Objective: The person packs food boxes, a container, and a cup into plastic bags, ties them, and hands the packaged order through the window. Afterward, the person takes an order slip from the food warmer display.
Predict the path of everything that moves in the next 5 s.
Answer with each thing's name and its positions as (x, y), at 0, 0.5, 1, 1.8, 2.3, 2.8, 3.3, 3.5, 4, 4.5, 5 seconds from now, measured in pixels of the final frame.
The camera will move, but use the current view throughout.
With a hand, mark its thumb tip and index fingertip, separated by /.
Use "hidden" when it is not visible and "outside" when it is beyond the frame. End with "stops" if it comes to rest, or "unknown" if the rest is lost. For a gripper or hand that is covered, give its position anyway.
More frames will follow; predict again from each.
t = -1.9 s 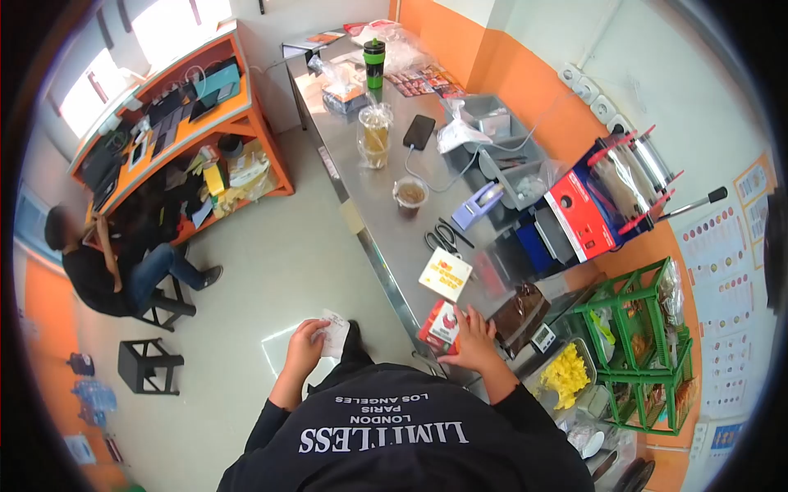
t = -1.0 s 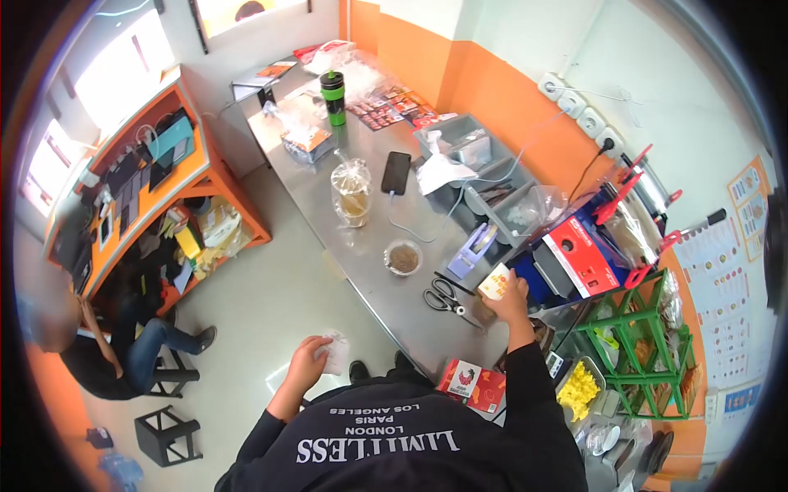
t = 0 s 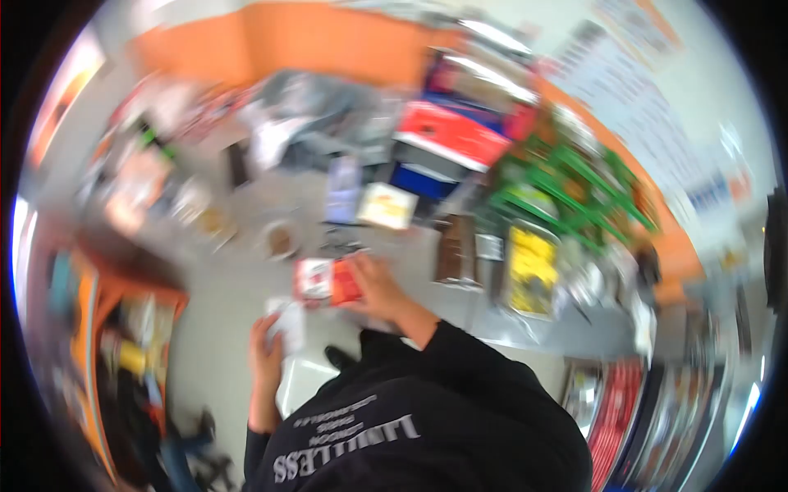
red food box: (330, 282) (371, 278) stops
small white and yellow food box: (388, 207) (388, 207) (388, 207) (388, 207) (389, 209) (340, 275) hidden hidden hidden hidden hidden
white paper receipt: (286, 323) (322, 309) (384, 285) (340, 349) (302, 368) (294, 317) (323, 276) (321, 275) (310, 278) stops
round clear plastic container: hidden (585, 291) (583, 291) (433, 297) (411, 298) stops
left hand: (275, 337)/(273, 319) (295, 318)/(296, 297) (347, 305)/(335, 285) (317, 358)/(306, 339) (296, 372)/(288, 352) (304, 335)/(289, 311) (333, 298)/(319, 274) (331, 297)/(317, 273) stops
right hand: (345, 304)/(348, 257) (585, 305)/(589, 312) (590, 282)/(584, 282) (442, 289)/(441, 278) (394, 238)/(403, 204) (354, 298)/(332, 252) (341, 198)/(344, 201) (341, 195)/(341, 202) (336, 216)/(337, 221) (322, 244)/(323, 246) (324, 263)/(312, 254)

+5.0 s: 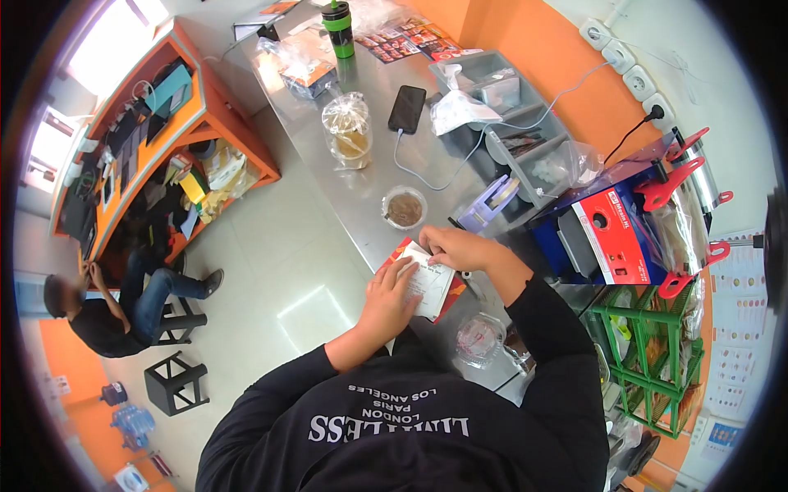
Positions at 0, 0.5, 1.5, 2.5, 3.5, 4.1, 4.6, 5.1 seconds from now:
large clear plastic bag: hidden hidden hidden (332, 13) (341, 19) (146, 67) (123, 161) (234, 358)
left hand: (415, 299)/(414, 265) (417, 299)/(414, 264) (223, 229)/(216, 207) (186, 214)/(185, 222) (216, 283)/(222, 294) (155, 141)/(142, 141) (115, 190)/(129, 183) (224, 271)/(235, 280)
right hand: (431, 261)/(426, 245) (444, 247)/(449, 231) (288, 57)/(332, 12) (333, 22)/(344, 15) (351, 15)/(360, 15) (166, 61)/(164, 69) (142, 123)/(144, 130) (261, 404)/(262, 407)

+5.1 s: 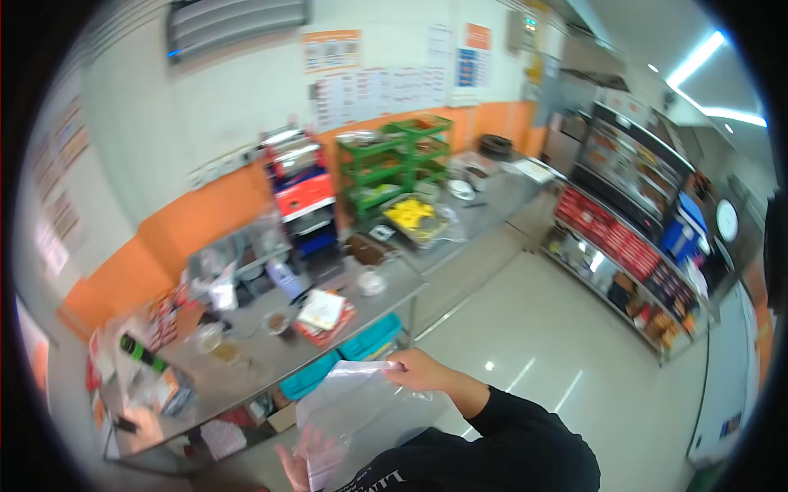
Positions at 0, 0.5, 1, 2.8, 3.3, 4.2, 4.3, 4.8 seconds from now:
large clear plastic bag: (363, 416) (543, 323) (570, 243) hidden (578, 189) (554, 245) (552, 247) (533, 280)
left hand: (300, 440)/(310, 434) (476, 319)/(479, 321) (523, 241)/(524, 243) unknown
right hand: (381, 370)/(392, 377) (577, 309)/(578, 316) (597, 246)/(596, 250) unknown

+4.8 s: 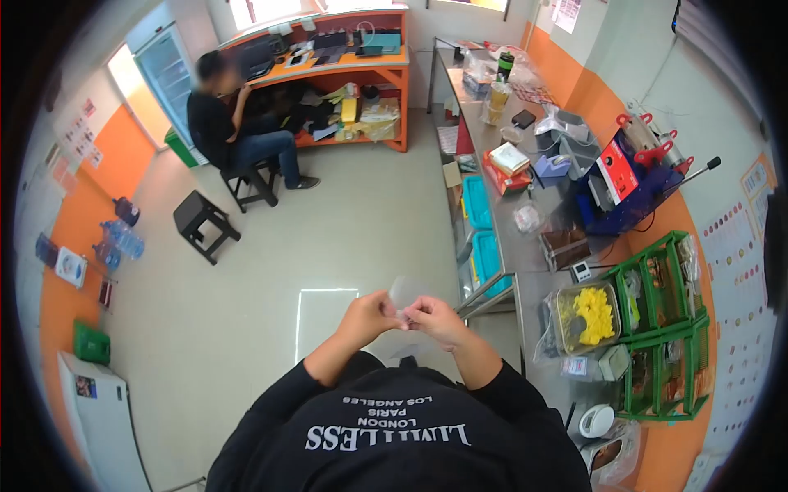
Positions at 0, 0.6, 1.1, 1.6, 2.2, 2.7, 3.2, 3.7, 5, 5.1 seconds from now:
large clear plastic bag: (404, 314) (388, 198) (387, 193) (398, 167) (380, 153) (368, 159) (375, 166) (425, 130) (428, 141) (434, 133)
left hand: (402, 322)/(386, 314) (369, 191)/(375, 195) (363, 170)/(364, 169) (365, 158)/(369, 160) (345, 153)/(344, 155) (340, 146)/(335, 133) (343, 155)/(346, 153) (378, 122)/(383, 117) (403, 117)/(398, 119) (411, 112)/(405, 115)
right hand: (407, 308)/(405, 312) (396, 205)/(404, 205) (429, 207)/(431, 209) (438, 171)/(436, 170) (413, 134)/(409, 135) (382, 140)/(382, 143) (411, 157)/(411, 156) (471, 136)/(471, 128) (567, 114)/(566, 117) (563, 107)/(562, 110)

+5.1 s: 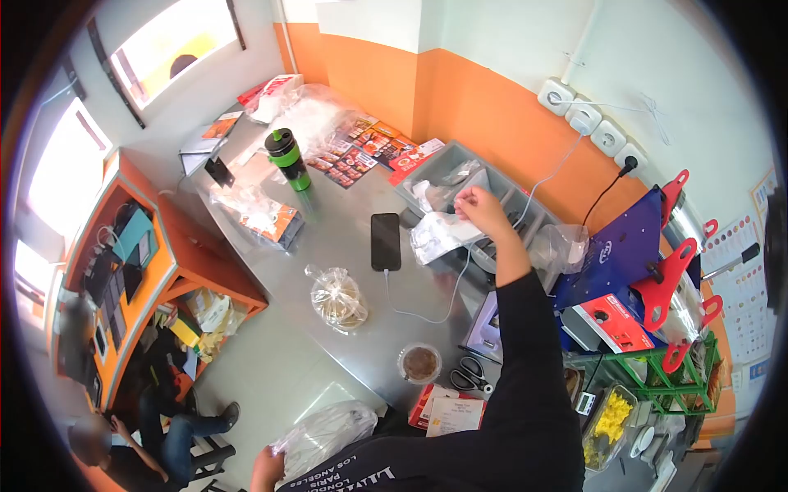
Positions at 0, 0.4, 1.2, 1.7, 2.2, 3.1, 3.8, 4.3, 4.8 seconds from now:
large clear plastic bag: (325, 434) (317, 441) (320, 444) (317, 446) (323, 440) (307, 430) (369, 389) (365, 411) (311, 425)
small crumpled clear plastic bag: (436, 193) (430, 186) (430, 182) (464, 171) (464, 192) (482, 203) (449, 332) (421, 285) (448, 177)
left hand: (281, 451)/(277, 452) (280, 462)/(276, 464) (284, 466)/(281, 473) (282, 468)/(281, 473) (285, 462)/(284, 468) (283, 440)/(266, 425) (367, 377)/(376, 366) (375, 414)/(368, 386) (288, 420)/(282, 416)
right hand: (453, 202)/(452, 201) (429, 182)/(441, 183) (426, 173)/(432, 176) (465, 151)/(467, 148) (460, 192)/(471, 193) (479, 189)/(480, 189) (483, 315)/(474, 296) (434, 269)/(432, 263) (441, 215)/(440, 201)

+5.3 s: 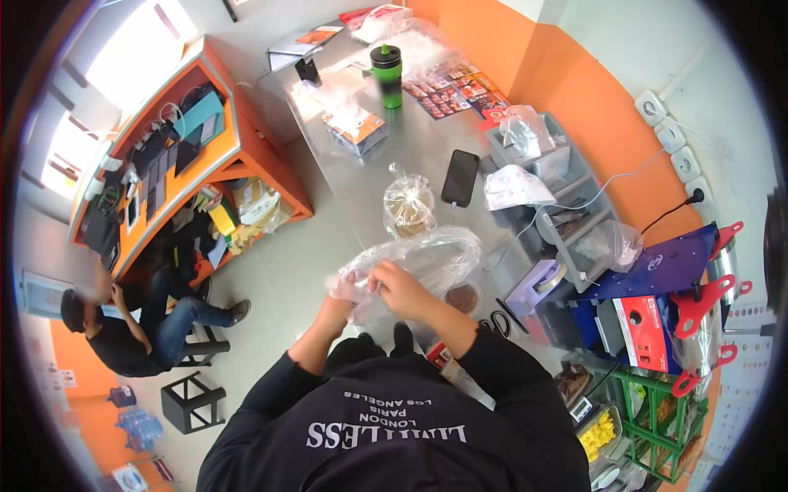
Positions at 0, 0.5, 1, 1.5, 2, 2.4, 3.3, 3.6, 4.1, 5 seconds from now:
large clear plastic bag: (409, 271) (405, 285) (407, 286) (406, 300) (392, 279) (386, 258) (400, 247) (410, 242) (424, 268) (414, 257)
small cup of brown drink: (462, 299) (455, 300) (497, 227) (502, 224) stops
plastic-wrapped cup of yellow drink: (409, 205) (409, 205) (409, 205) (410, 212) (419, 183) (410, 113) stops
left hand: (349, 276)/(359, 271) (350, 282)/(358, 282) (353, 285)/(360, 286) (364, 286)/(364, 286) (361, 264)/(363, 262) (352, 240)/(355, 238) (357, 209)/(359, 216) (367, 213)/(368, 222) (384, 227)/(387, 235) (372, 215)/(379, 224)
right hand: (381, 286)/(380, 288) (446, 305)/(449, 263) (487, 242)/(507, 212) (405, 249)/(430, 212) (393, 211)/(401, 204) (389, 138)/(413, 128) (401, 286)/(409, 255) (452, 241)/(446, 251) (417, 250)/(422, 250) (474, 384)/(485, 335)

